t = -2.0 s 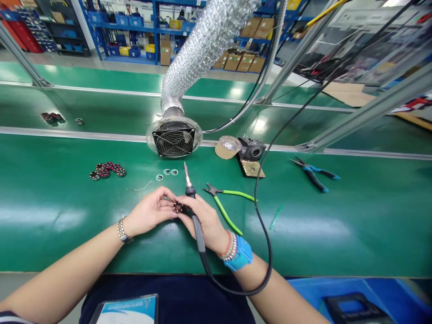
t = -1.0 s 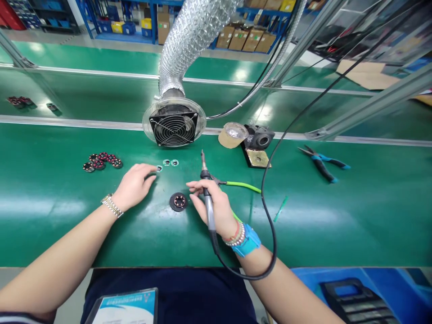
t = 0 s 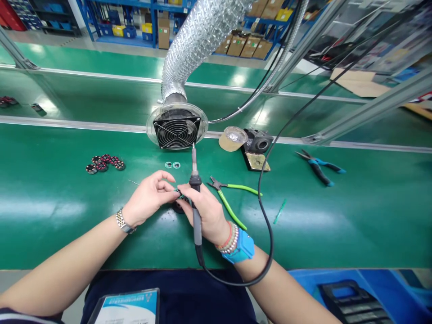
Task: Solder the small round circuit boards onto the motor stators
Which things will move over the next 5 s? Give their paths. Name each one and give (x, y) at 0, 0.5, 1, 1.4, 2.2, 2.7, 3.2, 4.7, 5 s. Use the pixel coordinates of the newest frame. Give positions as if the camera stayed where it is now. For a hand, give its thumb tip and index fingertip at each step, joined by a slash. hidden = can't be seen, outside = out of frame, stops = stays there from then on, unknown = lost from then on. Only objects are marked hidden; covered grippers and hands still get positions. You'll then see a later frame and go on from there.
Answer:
small round green circuit board: (178, 192) (180, 195) (181, 201) stops
left hand: (180, 194)/(174, 182) (178, 190)/(176, 176) (176, 198)/(178, 200) (174, 194)/(174, 198) (166, 206)/(166, 204) (174, 201)/(172, 205) (178, 200)/(176, 203) (180, 208)/(175, 212) (178, 205)/(175, 209)
right hand: (183, 202)/(177, 192) (186, 202)/(182, 192) (180, 208)/(190, 191) (182, 208)/(184, 196) stops

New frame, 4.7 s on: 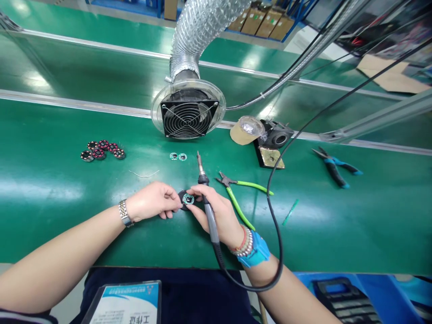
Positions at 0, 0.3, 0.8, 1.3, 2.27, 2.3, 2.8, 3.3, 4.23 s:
soldering iron with grey and black handle: (207, 203) (207, 204) (208, 203) (202, 202) (223, 205) (226, 206) (244, 216) (239, 216) (243, 206)
left hand: (186, 205)/(180, 209) (183, 202)/(179, 206) (183, 198)/(180, 200) (189, 197)/(185, 201) (185, 193)/(182, 198) stops
right hand: (191, 205)/(189, 192) (191, 205)/(189, 192) (191, 206)/(190, 192) (192, 199)/(182, 191) (207, 200)/(202, 188) (209, 201)/(206, 187) (220, 211)/(213, 206) (218, 212)/(210, 208) (226, 203)/(221, 187)

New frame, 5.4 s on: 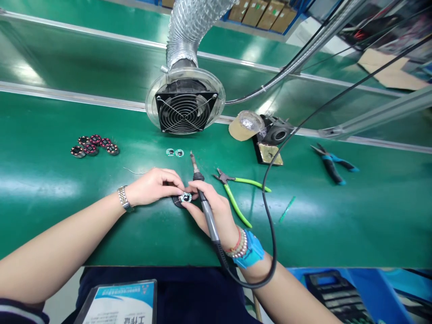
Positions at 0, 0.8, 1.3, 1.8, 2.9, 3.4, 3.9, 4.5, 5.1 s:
soldering iron with grey and black handle: (205, 202) (203, 199) (202, 200) (204, 199) (242, 230) (232, 233) (233, 232) (225, 206) (208, 206)
left hand: (183, 192)/(184, 194) (183, 196)/(181, 198) (182, 194)/(180, 197) (182, 193)/(179, 197) (176, 195)/(178, 198) (177, 195)/(178, 199) (177, 195)/(178, 198) (176, 195)/(178, 198) (183, 202)/(182, 204)
right hand: (187, 203)/(188, 186) (191, 197)/(186, 186) (188, 197)/(184, 185) (190, 195)/(188, 183) (220, 218)/(208, 212) (210, 221)/(198, 216) (212, 221)/(201, 217) (202, 203)/(199, 191) (188, 202)/(187, 186)

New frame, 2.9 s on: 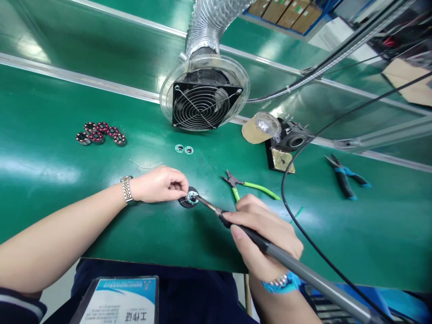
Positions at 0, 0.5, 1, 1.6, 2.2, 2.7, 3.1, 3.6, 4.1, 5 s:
soldering iron with grey and black handle: (260, 242) (247, 243) (249, 243) (237, 212) (217, 209) (216, 212) (245, 205) (244, 204) (244, 221) (250, 219)
green-handled cutting pliers: (246, 191) (246, 191) (246, 191) (246, 191) (246, 191) (246, 191) (246, 191) (228, 191) (217, 207) (227, 200)
left hand: (183, 194)/(185, 197) (184, 194)/(184, 197) (183, 194)/(184, 197) (183, 194)/(184, 197) (190, 202)/(189, 203) (196, 200)/(188, 202) (193, 196)/(188, 199) (193, 195)/(189, 197) (193, 196)/(189, 198) (193, 200)/(188, 197)
right hand: (233, 225)/(223, 218) (221, 226)/(210, 221) (223, 227)/(214, 222) (211, 205)/(211, 193) (195, 203)/(197, 186) (203, 200)/(197, 192) (221, 194)/(226, 177) (232, 203)/(236, 191) (220, 220)/(226, 206) (226, 213)/(232, 202)

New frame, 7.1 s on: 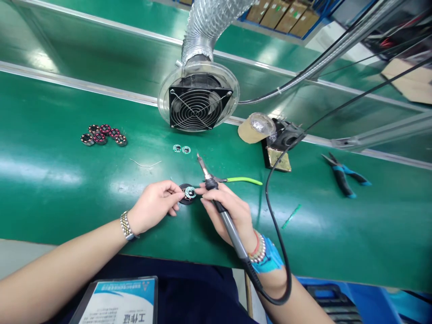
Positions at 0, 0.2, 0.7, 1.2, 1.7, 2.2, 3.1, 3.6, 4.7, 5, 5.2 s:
soldering iron with grey and black handle: (222, 211) (221, 209) (220, 209) (234, 204) (207, 204) (223, 207) (249, 204) (248, 204) (289, 162) (255, 178) (206, 201)
right hand: (205, 200)/(200, 202) (202, 201)/(198, 198) (202, 201)/(198, 199) (211, 196)/(205, 186) (190, 199)/(188, 188) (204, 200)/(200, 187) (220, 201)/(216, 197) (219, 200)/(215, 197) (270, 147)/(276, 137) (233, 168)/(235, 157) (189, 201)/(188, 184)

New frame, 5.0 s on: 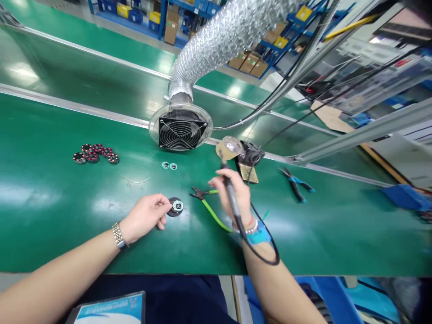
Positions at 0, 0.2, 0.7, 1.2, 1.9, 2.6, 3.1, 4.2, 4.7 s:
soldering iron with grey and black handle: (230, 191) (193, 212) (200, 209) (202, 219) (200, 223) (197, 220) (191, 221) (244, 193) (237, 204)
black motor stator with copper windings: (176, 207) (176, 208) (179, 206) (182, 212) (182, 213) (183, 210) (179, 211) (134, 107) (127, 102)
small round green circuit board: (178, 205) (178, 207) (182, 204) (185, 212) (186, 209) (184, 209) (178, 208) (135, 105) (127, 101)
left hand: (173, 205)/(170, 212) (169, 204)/(167, 205) (175, 215)/(173, 198) (173, 206)/(171, 200) (176, 213)/(176, 205) (179, 207)/(176, 206) (176, 213)/(175, 202) (137, 114)/(133, 102) (117, 164)/(113, 161)
right hand: (213, 183)/(214, 174) (178, 213)/(177, 198) (179, 208)/(185, 193) (177, 218)/(184, 201) (186, 214)/(182, 202) (181, 212)/(178, 201) (175, 215)/(170, 204) (221, 194)/(231, 180) (215, 197)/(222, 182)

